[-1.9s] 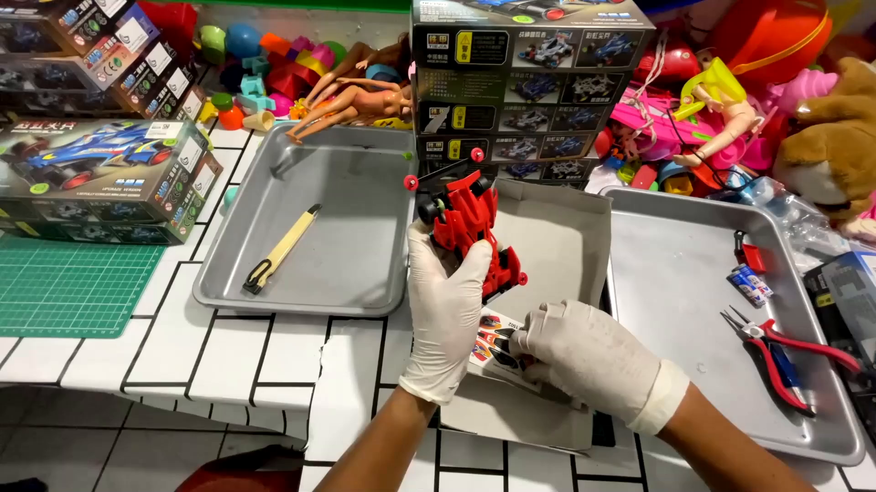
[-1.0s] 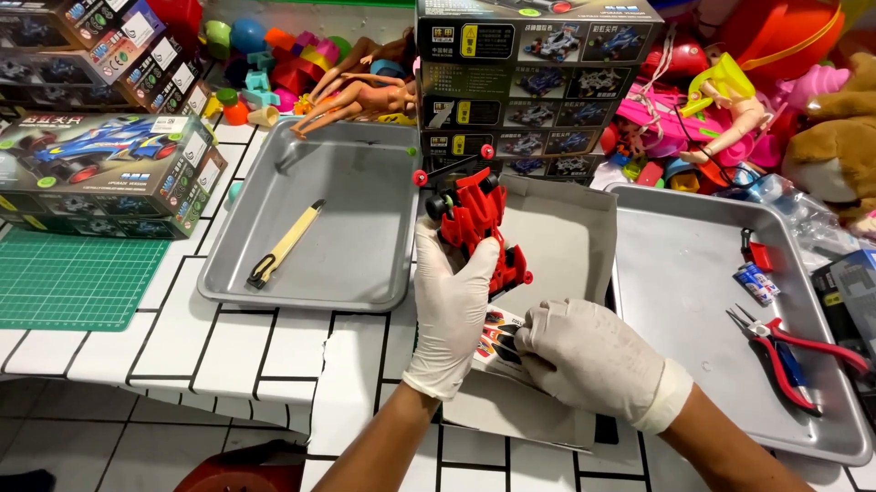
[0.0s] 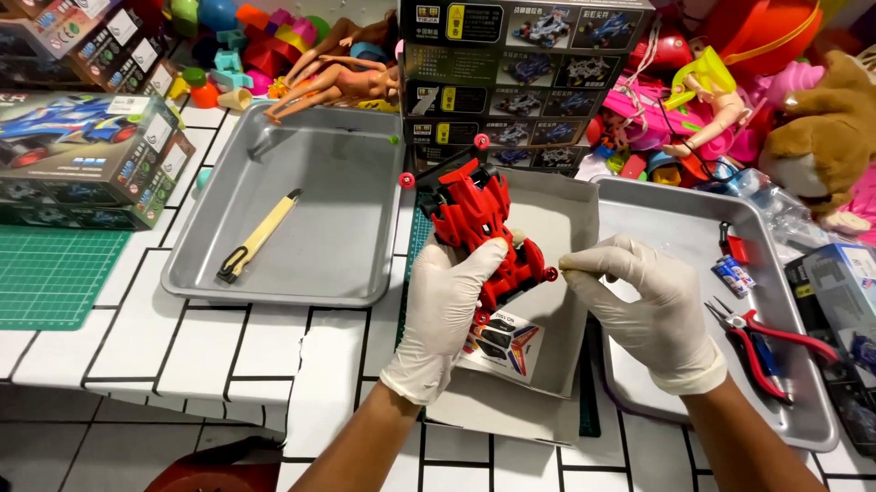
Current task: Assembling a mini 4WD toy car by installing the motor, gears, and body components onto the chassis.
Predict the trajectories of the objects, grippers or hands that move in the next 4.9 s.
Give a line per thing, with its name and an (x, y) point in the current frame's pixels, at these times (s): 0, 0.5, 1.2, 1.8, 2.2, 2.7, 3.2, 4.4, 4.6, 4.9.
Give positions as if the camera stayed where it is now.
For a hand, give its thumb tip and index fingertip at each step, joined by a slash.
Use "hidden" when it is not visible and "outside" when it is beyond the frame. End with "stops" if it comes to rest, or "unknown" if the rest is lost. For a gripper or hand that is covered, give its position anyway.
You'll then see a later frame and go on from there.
red mini 4WD toy car: (479, 224) (481, 227) (493, 230) (499, 229) stops
left hand: (500, 242)/(497, 218) (505, 241)/(502, 219) (521, 254)/(511, 231) (522, 256)/(509, 224) (525, 260)/(515, 222) (527, 260)/(517, 230) (528, 262)/(509, 216) stops

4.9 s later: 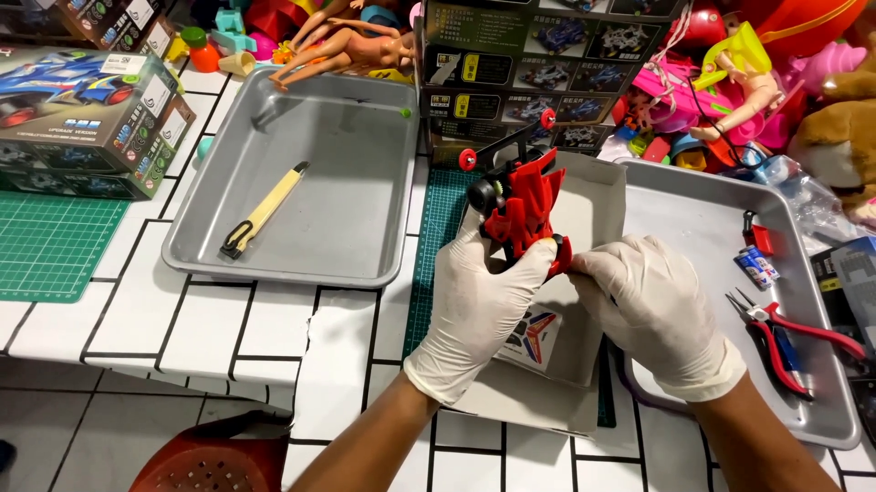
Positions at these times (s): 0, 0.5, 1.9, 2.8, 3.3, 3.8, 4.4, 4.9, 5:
red mini 4WD toy car: (524, 212) (522, 213) (514, 215) (502, 216) (516, 218) (505, 214) stops
left hand: (548, 241)/(533, 199) (550, 241)/(536, 207) (547, 239)/(512, 188) (534, 241)/(507, 198) (549, 246)/(520, 200) (537, 240)/(508, 192) (551, 244)/(518, 190) (547, 239)/(515, 193) (542, 238)/(511, 195)
right hand: (575, 267)/(581, 252) (574, 266)/(580, 253) (582, 266)/(579, 261) (579, 267)/(573, 263) (574, 272)/(574, 269) (579, 273)/(580, 273) stops

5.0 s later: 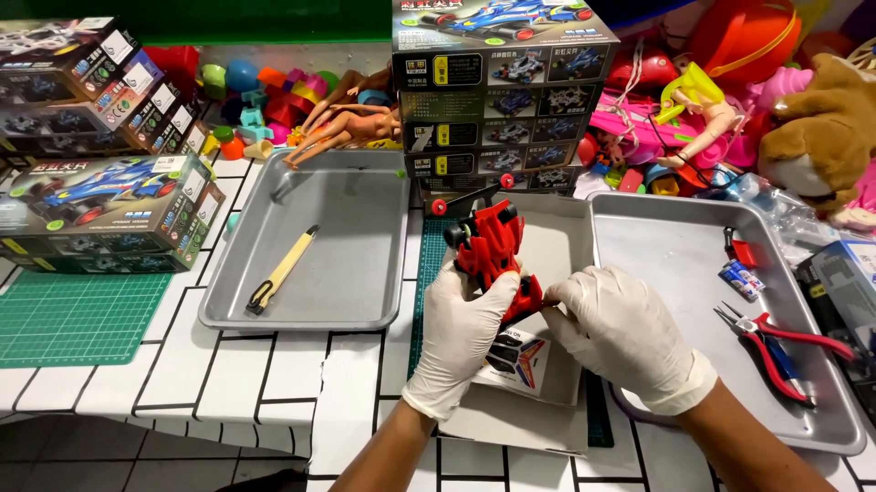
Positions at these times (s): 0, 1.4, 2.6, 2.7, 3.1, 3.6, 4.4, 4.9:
red mini 4WD toy car: (491, 257) (509, 283) (511, 329) (511, 329) (511, 329) (511, 329) (511, 329) hidden
gray cardboard box base: (534, 317) (534, 317) (534, 317) (534, 317) (534, 317) (510, 291) (494, 331) (444, 387)
box lid with blue race car artwork: (513, 424) (513, 424) (513, 424) (513, 424) (513, 424) (513, 424) outside (534, 363)
left hand: (518, 271)/(490, 236) (534, 296)/(507, 256) (457, 250)/(471, 248) (476, 258)/(483, 252) (475, 279)/(457, 263) (436, 257)/(443, 244) (416, 292)/(429, 288) (388, 366)/(408, 340)
right hand: (554, 305)/(559, 304) (572, 319)/(574, 305) (709, 272)/(716, 258) (715, 270)/(721, 259) (710, 271)/(719, 257) (685, 290)/(688, 271) outside (601, 295)/(599, 226)

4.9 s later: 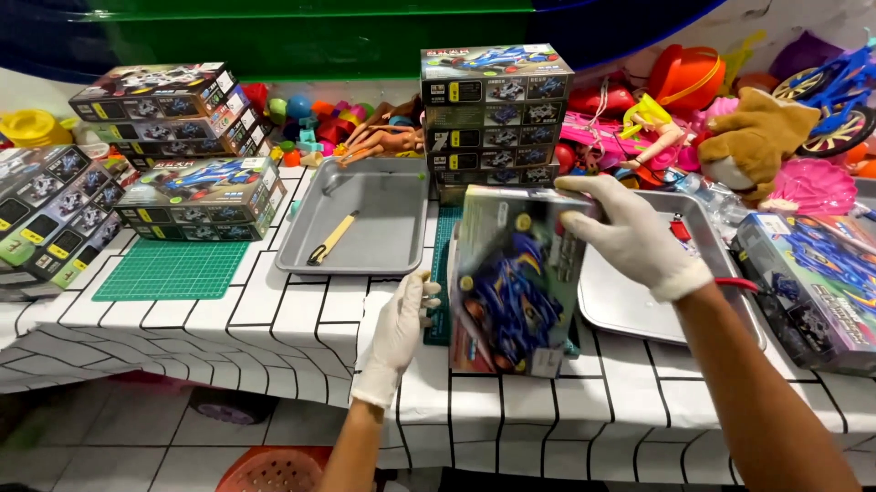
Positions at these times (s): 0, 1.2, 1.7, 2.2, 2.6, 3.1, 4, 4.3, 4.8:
box lid with blue race car artwork: (517, 280) (503, 286) (505, 294) (506, 291) (504, 289) (513, 293) stops
left hand: (417, 276)/(429, 274) (477, 222)/(449, 200) (476, 209)/(473, 212) (480, 209)/(469, 212) (474, 208)/(470, 212) (475, 202)/(473, 213) (484, 214)/(477, 214) (478, 211)/(469, 210) (478, 213)/(464, 213)
right hand: (558, 223)/(557, 181) (515, 211)/(518, 210) (509, 216)/(527, 223) (502, 210)/(523, 217) (504, 203)/(521, 213) (504, 204)/(522, 215) (510, 203)/(521, 221) (513, 206)/(521, 212) (513, 209)/(518, 210)

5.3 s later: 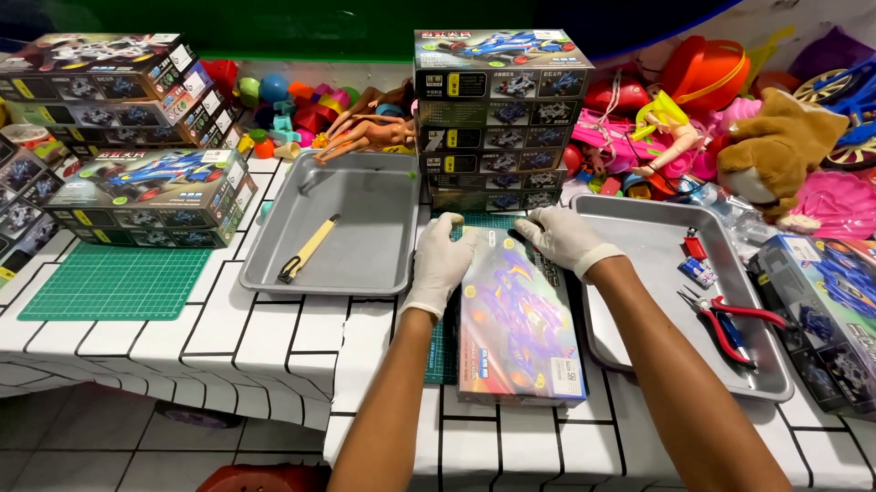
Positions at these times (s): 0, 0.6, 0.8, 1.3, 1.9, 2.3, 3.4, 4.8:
box lid with blue race car artwork: (519, 316) (512, 320) (515, 316) (521, 315) (503, 321) (528, 349) outside hidden
left hand: (476, 232)/(462, 220) (492, 245)/(486, 220) (497, 258)/(476, 220) (506, 326)/(481, 272) (452, 392)/(431, 347) (477, 410)/(456, 354) outside unknown
right hand: (516, 225)/(524, 225) (504, 272)/(518, 233) (513, 308)/(524, 249) (511, 409)/(524, 333) (520, 399)/(515, 380) outside/(609, 438) unknown

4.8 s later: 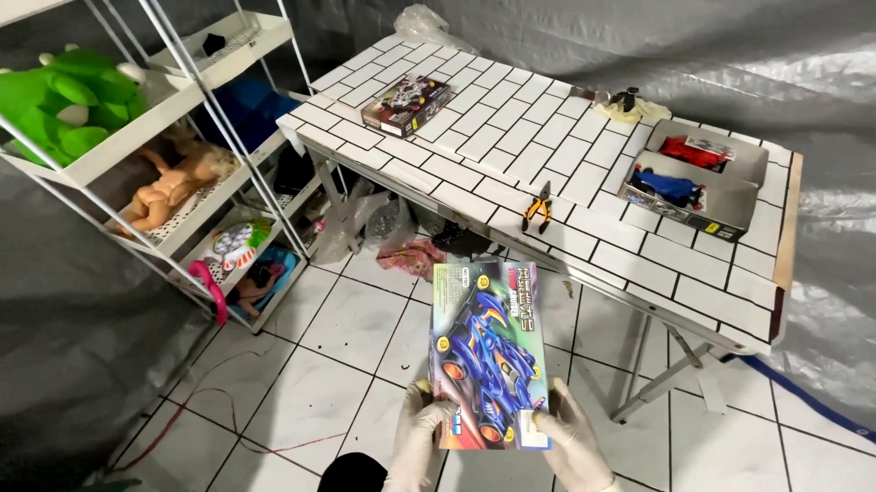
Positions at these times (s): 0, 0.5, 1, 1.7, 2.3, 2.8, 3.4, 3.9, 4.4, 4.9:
red mini 4WD toy car: hidden hidden hidden (485, 426) (436, 475) (413, 464) (446, 388) (548, 295) (663, 235) (674, 244)
colorful sticker sheet: hidden hidden hidden (460, 474) outside outside (461, 434) (574, 332) (683, 263) (694, 270)
gray cardboard box base: hidden hidden hidden (465, 401) (391, 459) (389, 456) (426, 390) (532, 294) (648, 232) (659, 242)
box lid with blue race car artwork: (489, 355) (495, 355) (480, 357) (329, 357) outside outside (414, 446) (514, 329) (635, 257) (651, 266)
left hand: (454, 405)/(440, 387) (453, 397)/(447, 382) (487, 474)/(439, 369) (311, 415)/(294, 400) (221, 458)/(242, 444) (249, 475)/(266, 470) (309, 398)/(323, 383) (441, 292)/(444, 282) (582, 228)/(581, 219) (596, 235)/(591, 222)
right hand: (535, 410)/(531, 389) (543, 412)/(530, 394) (524, 409)/(524, 386) (526, 438)/(519, 409) (477, 440)/(459, 422) (455, 429)/(440, 415) (538, 400)/(539, 359) (602, 347)/(613, 301) (708, 265)/(725, 255) (721, 269)/(730, 260)

